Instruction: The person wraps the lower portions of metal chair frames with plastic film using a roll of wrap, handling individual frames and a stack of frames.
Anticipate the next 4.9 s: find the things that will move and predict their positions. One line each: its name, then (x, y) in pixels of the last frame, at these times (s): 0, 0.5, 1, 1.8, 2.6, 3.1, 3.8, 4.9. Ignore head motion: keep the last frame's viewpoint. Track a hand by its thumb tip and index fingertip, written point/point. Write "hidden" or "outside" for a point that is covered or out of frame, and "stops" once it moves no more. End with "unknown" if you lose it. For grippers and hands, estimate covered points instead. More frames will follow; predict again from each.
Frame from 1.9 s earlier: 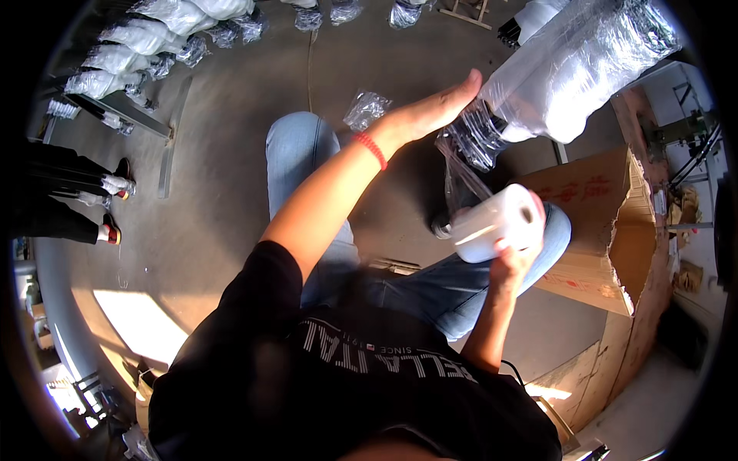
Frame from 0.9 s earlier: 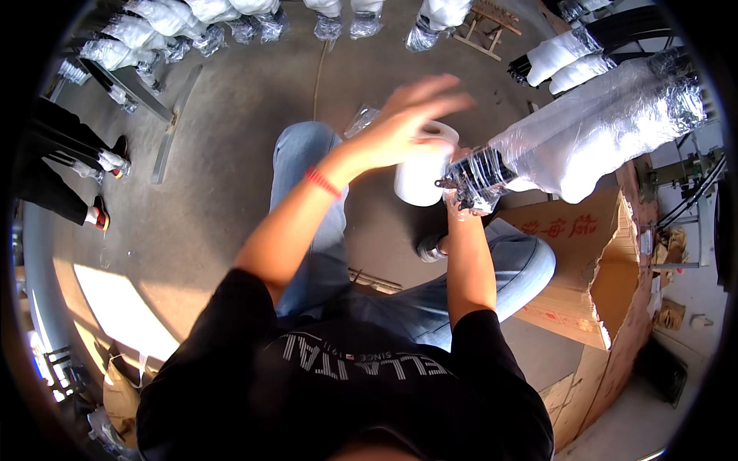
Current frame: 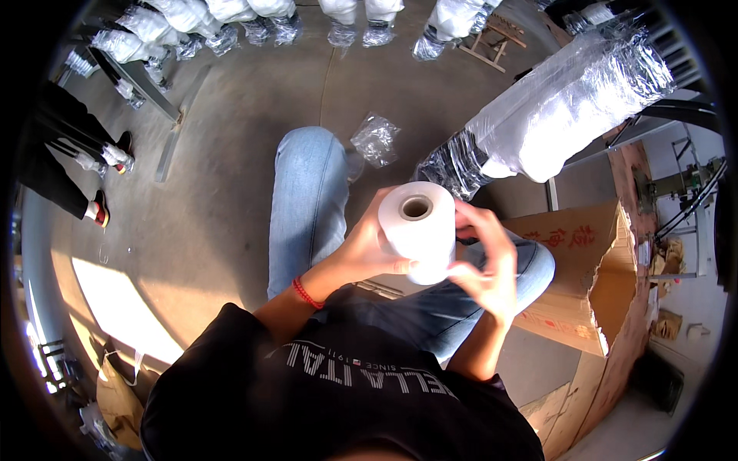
roll of clear plastic film: (417, 228) (483, 238) (435, 135) (439, 218) (460, 262) (465, 240) (411, 105) (489, 202)
bundle of black metal frames with wrapped end: (553, 109) (553, 109) (570, 133) (538, 159) (468, 71) (501, 115) (490, 118) (514, 138)
left hand: (419, 271)/(408, 186) (473, 117)/(484, 145) (446, 225)/(460, 164) (466, 213)/(479, 181) (421, 181)/(446, 166) (437, 270)/(454, 205) (415, 130)/(402, 89) (469, 180)/(479, 147)
right hand: (439, 268)/(459, 208) (452, 276)/(514, 214) (459, 144)/(452, 128) (471, 232)/(468, 211) (487, 296)/(483, 219) (476, 274)/(489, 203) (447, 135)/(426, 130) (491, 201)/(496, 185)

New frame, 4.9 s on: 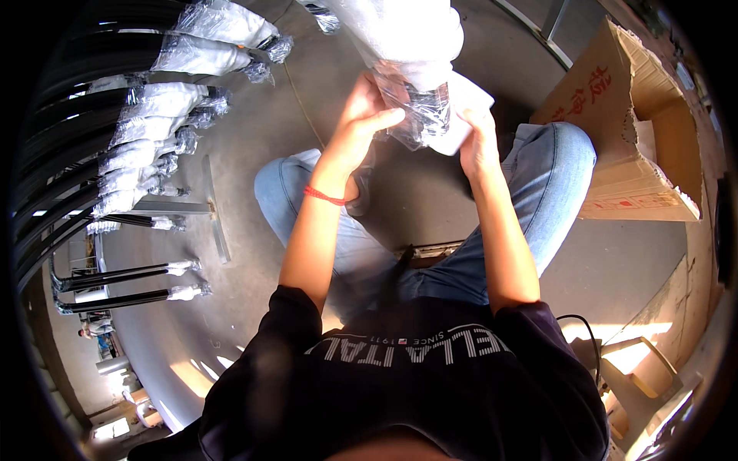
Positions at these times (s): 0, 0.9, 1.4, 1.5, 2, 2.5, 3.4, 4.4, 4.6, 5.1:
roll of clear plastic film: (464, 112) (455, 167) (459, 168) (462, 169) (350, 232) (429, 156) (462, 161) (518, 8) (530, 21) hidden
bundle of black metal frames with wrapped end: (406, 40) (401, 41) (402, 27) (395, 26) outside outside outside stops
small wooden folding stool: (436, 250) (436, 250) (436, 250) (436, 250) (436, 250) (436, 250) (436, 250) (465, 232) (495, 205) (604, 186)
left hand: (402, 112)/(395, 74) (385, 128)/(389, 114) (397, 135)/(401, 118) (401, 128)/(421, 114) (427, 117)/(436, 106) (368, 80)/(401, 66) (389, 73)/(404, 69) (496, 261)/(492, 258) (538, 210)/(535, 209) unknown
right hand: (460, 110)/(462, 90) (481, 189)/(454, 127) (490, 188)/(453, 127) (490, 192)/(462, 138) (374, 291)/(325, 184) (436, 182)/(424, 115) (486, 184)/(448, 109) outside (569, 9)/outside unknown

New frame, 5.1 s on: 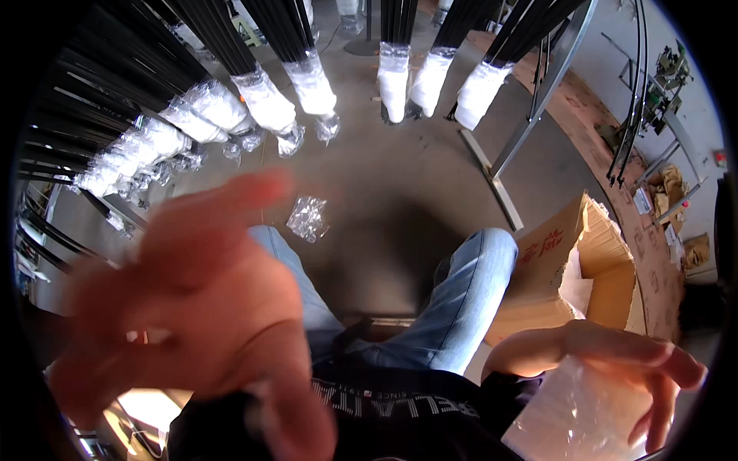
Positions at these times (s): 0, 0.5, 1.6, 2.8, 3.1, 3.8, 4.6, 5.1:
roll of clear plastic film: (577, 417) (562, 430) (463, 83) (501, 152) (481, 153) (449, 139) (500, 123) (484, 122)
bundle of black metal frames with wrapped end: (393, 83) (393, 83) (403, 95) (442, 118) (453, 99) (447, 81) (445, 126) (437, 123)
left hand: (359, 350)/(292, 318) (263, 460)/outside (398, 70)/(398, 68) (440, 143)/(436, 72) (452, 148)/(453, 120) (429, 101)/(424, 113) (422, 54)/(426, 60) (435, 65)/(458, 67)

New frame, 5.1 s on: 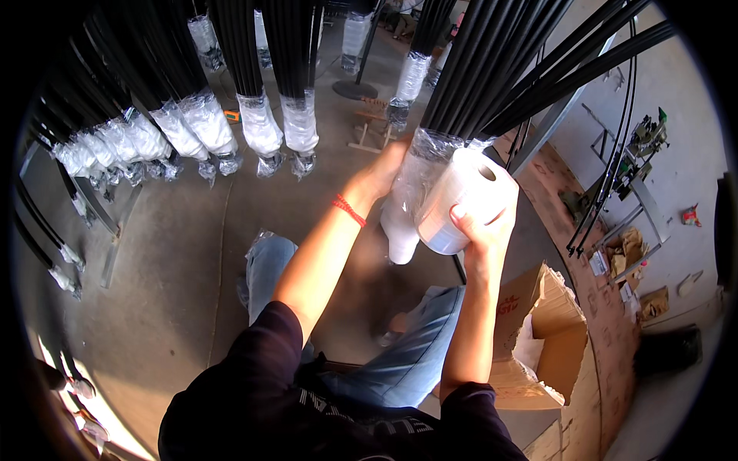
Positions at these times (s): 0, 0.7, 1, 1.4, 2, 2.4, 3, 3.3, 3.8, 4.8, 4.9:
roll of clear plastic film: (464, 201) (465, 152) (464, 151) (433, 135) (369, 107) (369, 120) (446, 225) (459, 249) (426, 258) (367, 272) (376, 280)
bundle of black metal frames with wrapped end: (415, 190) (398, 191) (398, 191) (412, 200) (391, 197) (395, 201) (430, 156) (430, 156) (424, 210) (373, 186) (373, 186)
left hand: (426, 135)/(445, 139) (388, 119)/(410, 123) (405, 144)/(414, 130) (428, 155)/(428, 145) (382, 141)/(361, 85) (386, 139)/(364, 104) (422, 276)/(421, 191) (430, 218)/(438, 151) (464, 131)/(469, 130) (357, 306)/(341, 251) (347, 292)/(346, 229)
right hand: (457, 209)/(491, 167) (447, 141)/(485, 125) (447, 143)/(487, 128) (446, 125)/(456, 95) (408, 109)/(386, 102) (392, 165)/(425, 139) (448, 224)/(478, 173) (462, 280)/(487, 212) (412, 151)/(410, 144) (353, 313)/(401, 231) (362, 317)/(405, 237)

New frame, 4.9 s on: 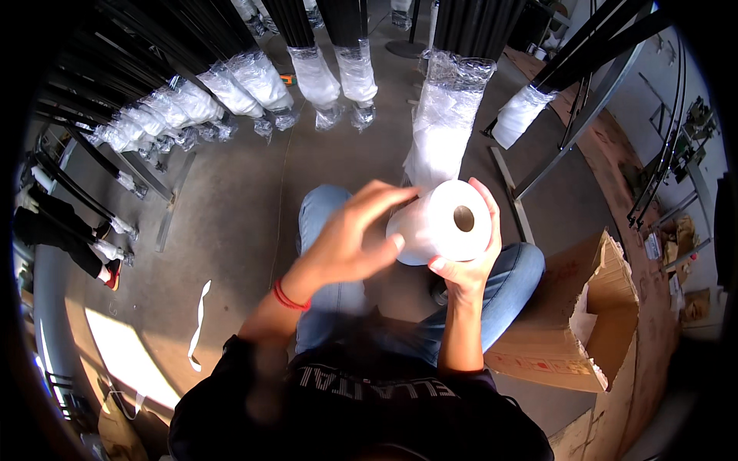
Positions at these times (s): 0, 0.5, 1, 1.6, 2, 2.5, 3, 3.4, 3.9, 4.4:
roll of clear plastic film: (442, 222) (543, 210) (388, 140) (380, 218) (422, 253) (509, 211) (356, 191) (369, 240) (419, 245) (462, 202)
bundle of black metal frames with wrapped end: (445, 121) (466, 147) (460, 136) (460, 136) (460, 136) (451, 150) (441, 151) (441, 139) (435, 155) (432, 160)
left hand: (410, 234)/(411, 168) (467, 120)/(484, 109) (412, 167)/(376, 103) (403, 258)/(368, 208) (387, 268)/(399, 209) (449, 209)/(447, 133) (387, 205)/(348, 142) (388, 264)/(358, 212) (388, 261)/(387, 201) (421, 212)/(424, 181)
right hand: (426, 259)/(471, 180) (544, 210)/(570, 183) (409, 131)/(401, 119) (425, 261)/(435, 218) (397, 289)/(435, 219) (502, 217)/(521, 191) (393, 175)/(391, 157) (438, 178)/(426, 169) (394, 269)/(425, 222) (459, 199)/(462, 182)

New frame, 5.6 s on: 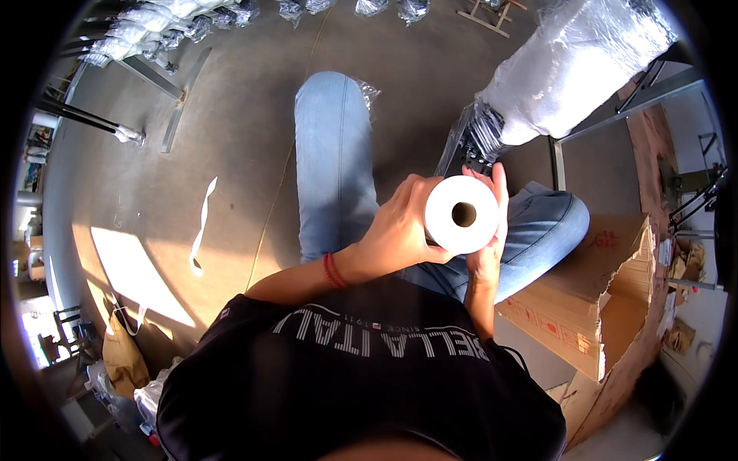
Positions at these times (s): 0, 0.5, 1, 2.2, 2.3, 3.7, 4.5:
roll of clear plastic film: (461, 214) (502, 219) (454, 106) (427, 162) (428, 164) (462, 111) hidden
bundle of black metal frames with wrapped end: (565, 71) (565, 71) (603, 112) (539, 47) (539, 47) (609, 120) hidden
left hand: (450, 245)/(445, 183) (497, 132)/(504, 90) (519, 170)/(514, 140) (434, 188)/(425, 123) (435, 189)/(428, 124) (484, 179)/(479, 154) (503, 170)/(493, 131)
right hand: (488, 245)/(490, 170) (521, 243)/(534, 192) (498, 126)/(482, 116) (420, 206)/(446, 141) (420, 207)/(449, 139) (485, 144)/(499, 118) (393, 148)/(416, 107)

